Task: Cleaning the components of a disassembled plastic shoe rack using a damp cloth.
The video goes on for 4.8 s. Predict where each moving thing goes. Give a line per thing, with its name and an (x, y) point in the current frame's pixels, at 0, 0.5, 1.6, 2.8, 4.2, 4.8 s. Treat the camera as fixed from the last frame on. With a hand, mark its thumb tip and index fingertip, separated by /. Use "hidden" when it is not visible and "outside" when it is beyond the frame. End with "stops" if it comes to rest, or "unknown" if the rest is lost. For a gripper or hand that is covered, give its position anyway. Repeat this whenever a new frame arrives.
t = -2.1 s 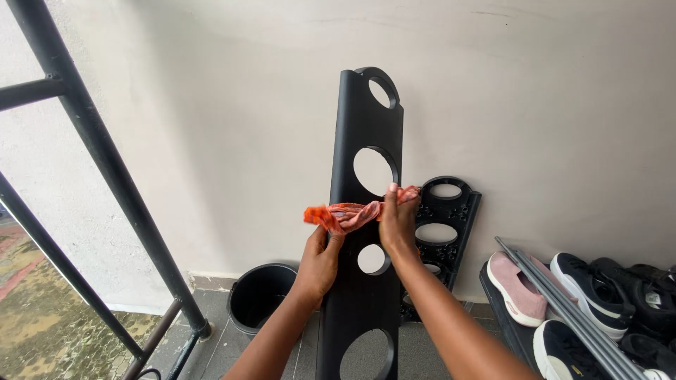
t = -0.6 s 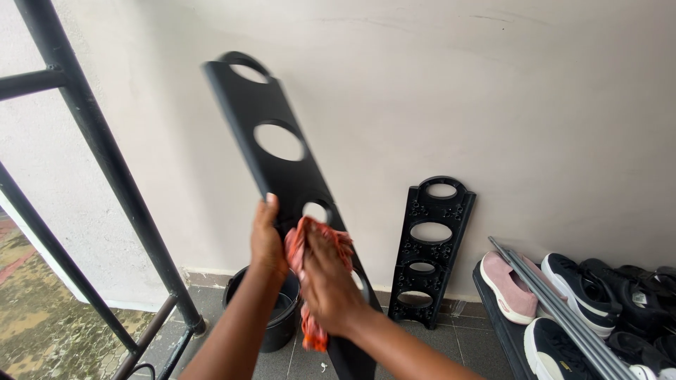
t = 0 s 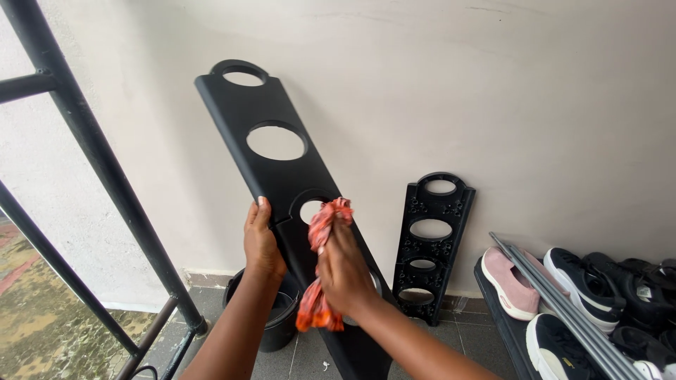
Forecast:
black plastic rack side panel: (302, 185) (277, 161) (264, 100) (300, 115) (268, 124) (263, 127)
red-orange patterned cloth: (325, 248) (349, 270) (350, 250) (305, 272) (365, 270) (348, 256)
left hand: (262, 198)/(277, 193) (228, 175)/(246, 169) (283, 193)/(288, 194) (285, 183)/(305, 181) (255, 194)/(279, 186) (255, 194)/(276, 187)
right hand: (322, 246)/(326, 213) (358, 243)/(357, 245) (369, 250)/(370, 249) (301, 294)/(307, 274) (358, 253)/(356, 250) (333, 252)/(336, 258)

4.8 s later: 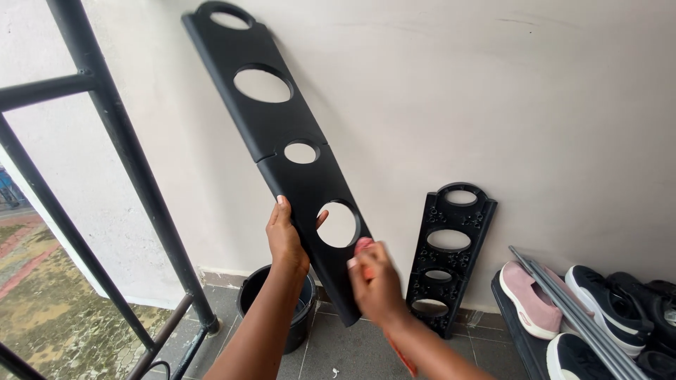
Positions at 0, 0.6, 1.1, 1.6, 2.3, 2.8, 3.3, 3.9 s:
black plastic rack side panel: (289, 132) (332, 142) (338, 137) (306, 133) (309, 163) (390, 166) (389, 199) (371, 253)
red-orange patterned cloth: (367, 264) (401, 278) (425, 298) (381, 328) (392, 259) (404, 277) (421, 271) (401, 295)
left hand: (278, 197)/(298, 191) (309, 206)/(329, 204) (304, 202)/(324, 206) (300, 200)/(318, 206) (326, 219)/(329, 233) (374, 269)/(370, 240) (341, 229)/(332, 220) (342, 268)/(340, 267)
right hand: (352, 259)/(355, 265) (386, 208)/(390, 211) (439, 224)/(433, 235) (392, 253)/(374, 276) (379, 243)/(377, 214) (392, 205)/(407, 190) (407, 232)/(407, 221) (390, 273)/(391, 260)

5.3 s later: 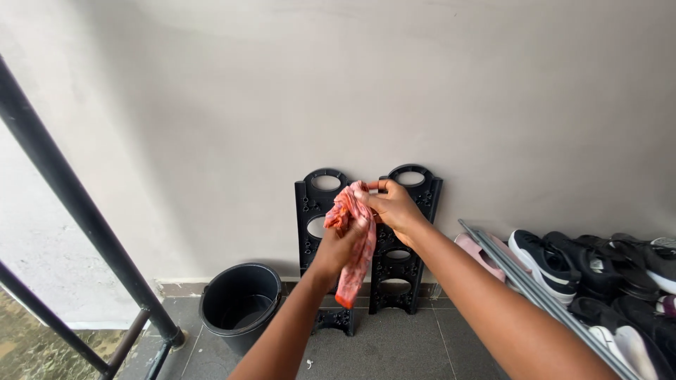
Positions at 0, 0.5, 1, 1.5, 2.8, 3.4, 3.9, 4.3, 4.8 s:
red-orange patterned cloth: (355, 234) (340, 278) (343, 258) (348, 281) (582, 323) (568, 330) (550, 280) (439, 257) (329, 243)
gray metal rod: hidden hidden hidden hidden hidden (575, 309) (563, 248) (420, 189) (247, 190)
left hand: (363, 220)/(365, 215) (333, 229)/(336, 230) (297, 211)/(310, 214) (334, 220)/(301, 196) (543, 299)/(554, 300) (537, 309)/(531, 304) (534, 260)/(527, 256) (425, 184)/(421, 189) (262, 197)/(265, 203)
right hand: (358, 189)/(365, 190) (337, 225)/(332, 246) (365, 208)/(377, 220) (353, 245)/(360, 221) (552, 288)/(567, 292) (553, 300)/(553, 301) (553, 254)/(571, 258) (429, 230)/(446, 219) (351, 185)/(329, 208)

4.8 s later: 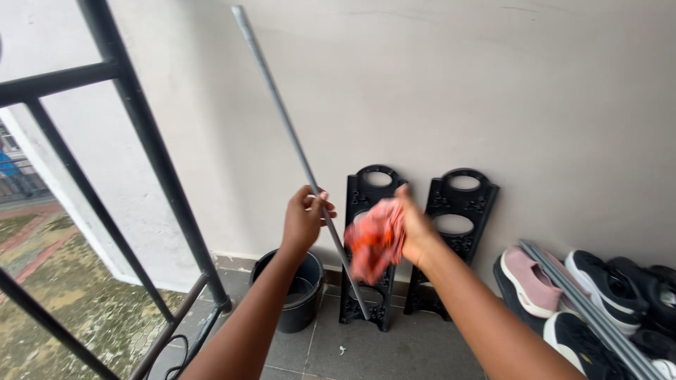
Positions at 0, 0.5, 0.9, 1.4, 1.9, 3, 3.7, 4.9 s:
red-orange patterned cloth: (376, 239) (357, 211) (428, 182) (490, 170) (403, 194) (394, 256) (430, 309) (414, 259)
gray metal rod: (312, 185) (361, 229) (382, 242) (344, 214) (403, 225) (330, 181) (338, 155) (414, 240)
left hand: (323, 192)/(324, 197) (358, 243)/(353, 243) (361, 272)/(357, 273) (342, 237)/(340, 242) (380, 255)/(379, 248) (352, 197)/(361, 205) (357, 206)/(356, 209) (413, 270)/(408, 249)
right hand: (402, 189)/(380, 208) (358, 202)/(366, 198) (452, 155)/(445, 166) (544, 142)/(523, 150) (414, 162)/(409, 172) (381, 256)/(386, 251) (437, 277)/(435, 300) (411, 250)/(415, 253)

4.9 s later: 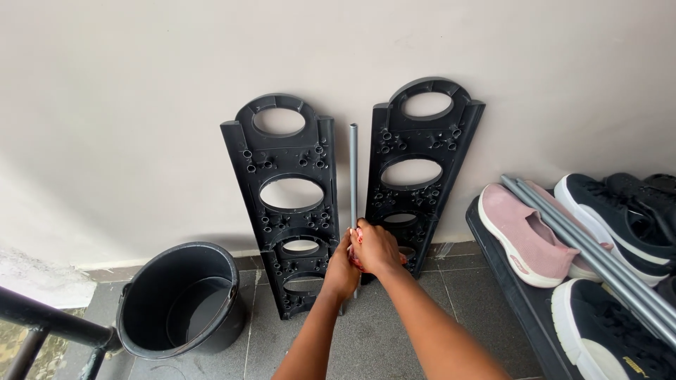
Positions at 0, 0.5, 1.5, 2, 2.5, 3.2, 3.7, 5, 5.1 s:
red-orange patterned cloth: (358, 243) (365, 249) outside outside (563, 316) (281, 266) (306, 176) (590, 118) (472, 194)
gray metal rod: (354, 216) (357, 215) (373, 268) stops
gray metal rod: hidden hidden (635, 279) (655, 284) (448, 247) (308, 333) (330, 301) (216, 219) outside
left hand: (359, 258)/(348, 226) (368, 258)/(350, 225) (527, 264)/(534, 262) (586, 271)/(589, 277) (473, 204)/(484, 207) (328, 360)/(332, 321) (341, 289)/(357, 296) (385, 369)/(358, 318) (413, 329)/(358, 271)
right hand: (352, 231)/(359, 232) (358, 228)/(366, 224) (609, 271)/(603, 258) (634, 277)/(650, 271) (530, 254)/(521, 249) (276, 227)/(311, 241) (306, 109)/(319, 125) outside/(609, 108) (558, 180)/(498, 199)

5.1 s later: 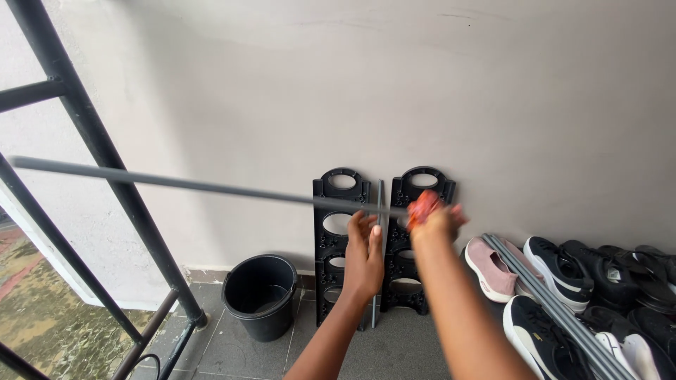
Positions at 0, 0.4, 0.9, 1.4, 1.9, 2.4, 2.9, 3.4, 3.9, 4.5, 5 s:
red-orange patterned cloth: (425, 209) (409, 246) (395, 168) (358, 177) (347, 187) (376, 186) (361, 187) (352, 251) (387, 315) (362, 251) (383, 271)
gray metal rod: (238, 191) (327, 170) (390, 226) (362, 224) (352, 234) (329, 243) (378, 249) (352, 249) (335, 227) (357, 234) (380, 244)
left hand: (377, 225)/(364, 215) (338, 212)/(347, 220) (374, 291)/(377, 307) (353, 290)/(353, 295) (356, 221)/(357, 226) (333, 210)/(336, 217) (340, 237)/(339, 220) (335, 180)/(342, 182) (299, 155)/(305, 156) (353, 177)/(356, 176) (385, 233)/(372, 218)
right hand: (468, 207)/(432, 209) (424, 238)/(409, 240) (392, 162)/(388, 164) (358, 168)/(358, 174) (350, 179)/(352, 180) (384, 177)/(381, 173) (358, 177)/(360, 172) (345, 251)/(351, 235) (386, 327)/(391, 322) (350, 247)/(359, 229) (380, 243)/(382, 252)

